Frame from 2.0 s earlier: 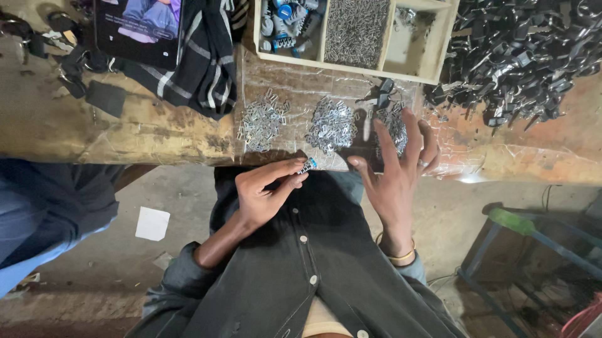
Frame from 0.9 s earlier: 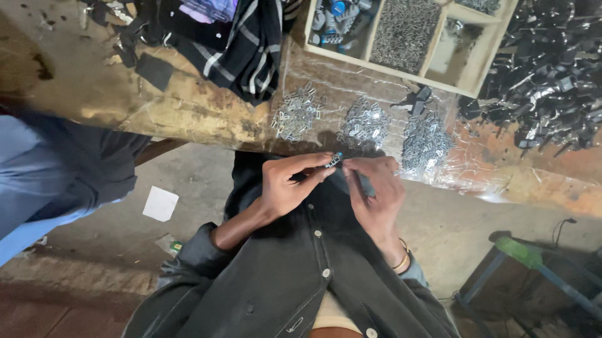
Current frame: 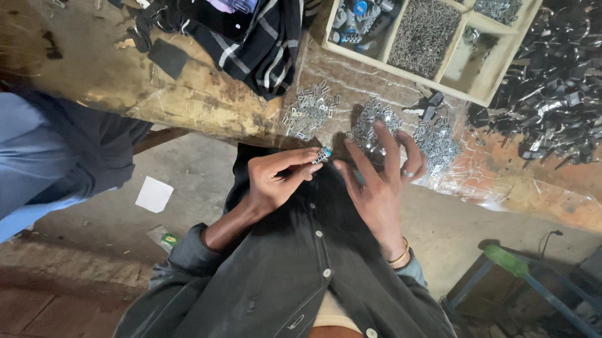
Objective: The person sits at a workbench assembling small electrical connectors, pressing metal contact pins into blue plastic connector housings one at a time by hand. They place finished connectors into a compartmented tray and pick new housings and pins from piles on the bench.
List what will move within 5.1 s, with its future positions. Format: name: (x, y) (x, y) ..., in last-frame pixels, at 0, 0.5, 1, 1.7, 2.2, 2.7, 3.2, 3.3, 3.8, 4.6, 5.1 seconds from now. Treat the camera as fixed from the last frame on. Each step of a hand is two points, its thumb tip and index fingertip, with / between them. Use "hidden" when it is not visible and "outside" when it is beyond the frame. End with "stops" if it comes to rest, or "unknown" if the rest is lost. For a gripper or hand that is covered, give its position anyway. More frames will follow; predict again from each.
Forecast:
grey lock cylinder with blue cap: (322, 156) (325, 157) (343, 160) (344, 166) (344, 171) (339, 164) (341, 163) (340, 163) (332, 170) (338, 162) (339, 164)
left hand: (311, 168)/(313, 153) (316, 168)/(317, 155) (330, 171)/(335, 156) (329, 176)/(336, 167) (334, 179)/(336, 167) (331, 173)/(330, 160) (332, 173)/(333, 159) (331, 173)/(334, 159) (323, 176)/(323, 165) (329, 172)/(331, 159) (326, 173)/(331, 161)
right hand: (338, 166)/(350, 147) (346, 175)/(347, 170) (350, 170)/(361, 160) (345, 180)/(353, 173) (389, 175)/(402, 162) (383, 181)/(392, 172) (351, 176)/(356, 172) (349, 172)/(359, 168) (354, 176)/(358, 169) (348, 171)/(357, 165) (345, 176)/(360, 167)

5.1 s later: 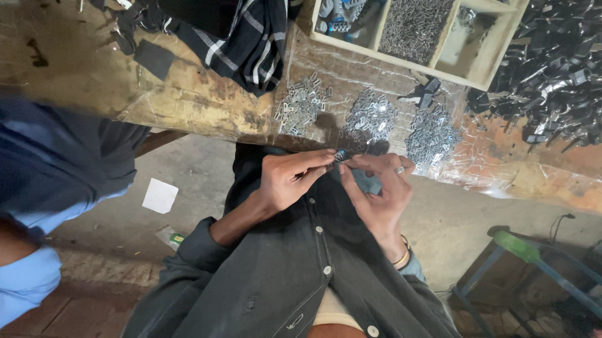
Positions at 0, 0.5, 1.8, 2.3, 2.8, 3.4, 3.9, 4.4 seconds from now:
grey lock cylinder with blue cap: (338, 158) (337, 156) (331, 156) (332, 155) (337, 156) (324, 153) (331, 152) (336, 151)
left hand: (325, 168)/(329, 156) (329, 168)/(329, 154) (324, 165)/(322, 151) (324, 165)/(323, 152) (323, 167)/(328, 151) (316, 164)/(315, 149) (324, 164)/(323, 148) (318, 163)/(323, 151)
right hand: (344, 169)/(358, 160) (360, 169)/(375, 159) (351, 168)/(354, 159) (349, 166)/(362, 153) (345, 164)/(363, 148) (339, 167)/(346, 146) (350, 161)/(353, 155) (336, 165)/(349, 158)

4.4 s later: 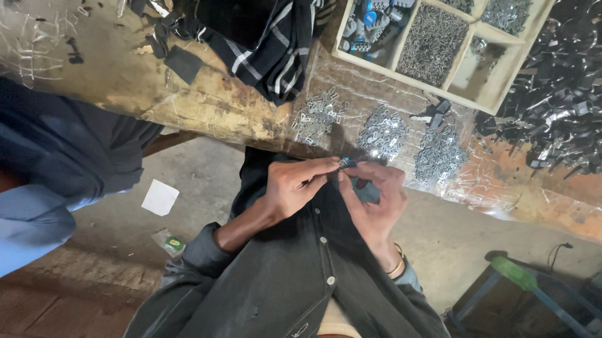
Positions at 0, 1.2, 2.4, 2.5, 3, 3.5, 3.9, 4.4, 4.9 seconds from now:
grey lock cylinder with blue cap: (344, 163) (330, 161) (337, 177) (332, 181) (331, 172) (333, 161) (338, 161) (336, 163) (333, 164)
black-headed keys on a ring: (437, 114) (437, 114) (437, 114) (437, 114) (437, 114) (447, 112) (475, 157) (368, 179) (354, 178)
left hand: (326, 174)/(332, 162) (323, 171)/(321, 158) (327, 184)/(331, 169) (327, 190)/(330, 173) (329, 177)/(317, 173) (331, 167)/(298, 163) (335, 163)/(305, 161) (337, 165)/(308, 159) (328, 166)/(300, 160)
right hand: (344, 177)/(358, 171) (348, 178)/(350, 167) (342, 184)/(346, 168) (339, 190)/(342, 175) (343, 186)/(343, 169) (431, 124)/(444, 108) (468, 155)/(474, 148) (363, 178)/(365, 168) (348, 181)/(346, 176)

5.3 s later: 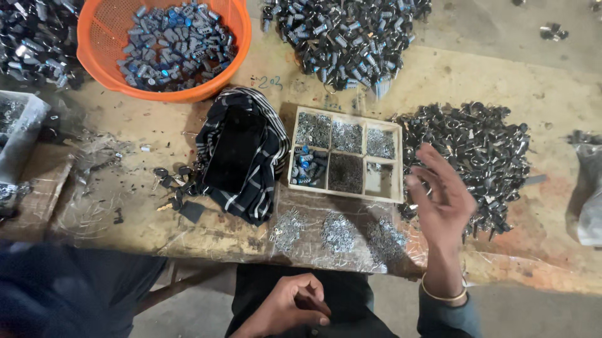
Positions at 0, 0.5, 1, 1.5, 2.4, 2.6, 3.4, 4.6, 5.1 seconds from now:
grey lock cylinder with blue cap: hidden hidden hidden (315, 166) (329, 174) (330, 174) (338, 177) (336, 180) (336, 182)
black-headed keys on a ring: hidden hidden hidden (465, 225) (461, 225) (456, 227) (376, 209) hidden hidden
left hand: (323, 322)/(316, 301) (306, 246)/(305, 242) (312, 172)/(309, 162) (321, 170)/(316, 163) (333, 181)/(334, 169) (335, 182)/(335, 170) (335, 182)/(337, 173) (333, 186)/(333, 174) (336, 188)/(334, 177)
right hand: (410, 182)/(420, 163) (421, 219)/(422, 206) (458, 217)/(455, 220) (452, 208)/(457, 207) (449, 213)/(460, 217) (441, 211)/(453, 219) (376, 214)/(381, 209) (348, 181)/(345, 176) (345, 181)/(342, 174)

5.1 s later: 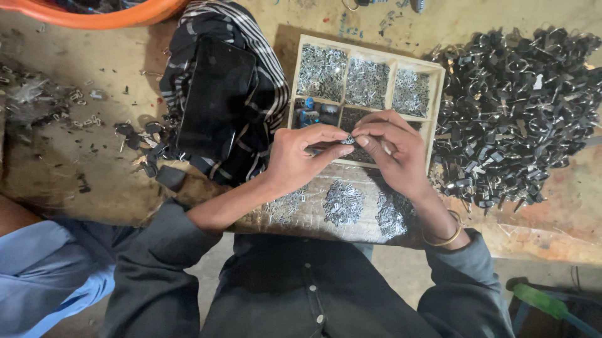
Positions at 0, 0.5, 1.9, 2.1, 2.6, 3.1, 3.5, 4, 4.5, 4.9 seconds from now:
right hand: (358, 141)/(355, 132) (363, 142)/(361, 131) (366, 140)/(365, 128) (364, 143)/(367, 133) (368, 142)/(363, 133) (368, 140)/(369, 132) (363, 144)/(364, 135) (369, 137)/(367, 124) (359, 149)/(358, 140) (360, 149)/(355, 139)

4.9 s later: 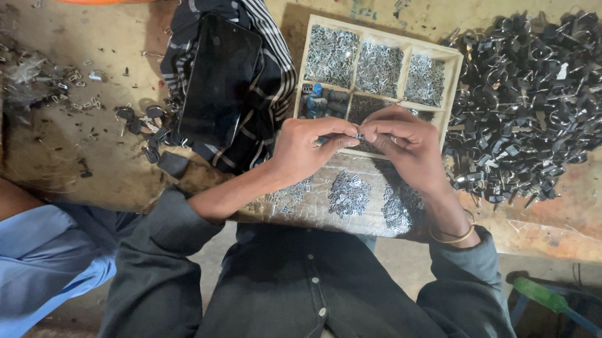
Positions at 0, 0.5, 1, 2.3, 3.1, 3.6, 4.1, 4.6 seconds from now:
grey lock cylinder with blue cap: (359, 136) (361, 136) (363, 131) (362, 132) (363, 126) (326, 216) (321, 226) (327, 222)
left hand: (352, 142)/(353, 130) (352, 140)/(353, 129) (351, 139)/(352, 129) (352, 140)/(353, 130) (354, 133)/(353, 124) (316, 223)/(311, 215) (315, 234)/(315, 221) (321, 231)/(319, 220)
right hand: (368, 139)/(364, 128) (371, 136)/(367, 129) (378, 128)/(377, 115) (374, 131)/(373, 121) (404, 180)/(404, 171) (363, 226)/(378, 207) (364, 239)/(365, 233) (351, 231)/(347, 217)

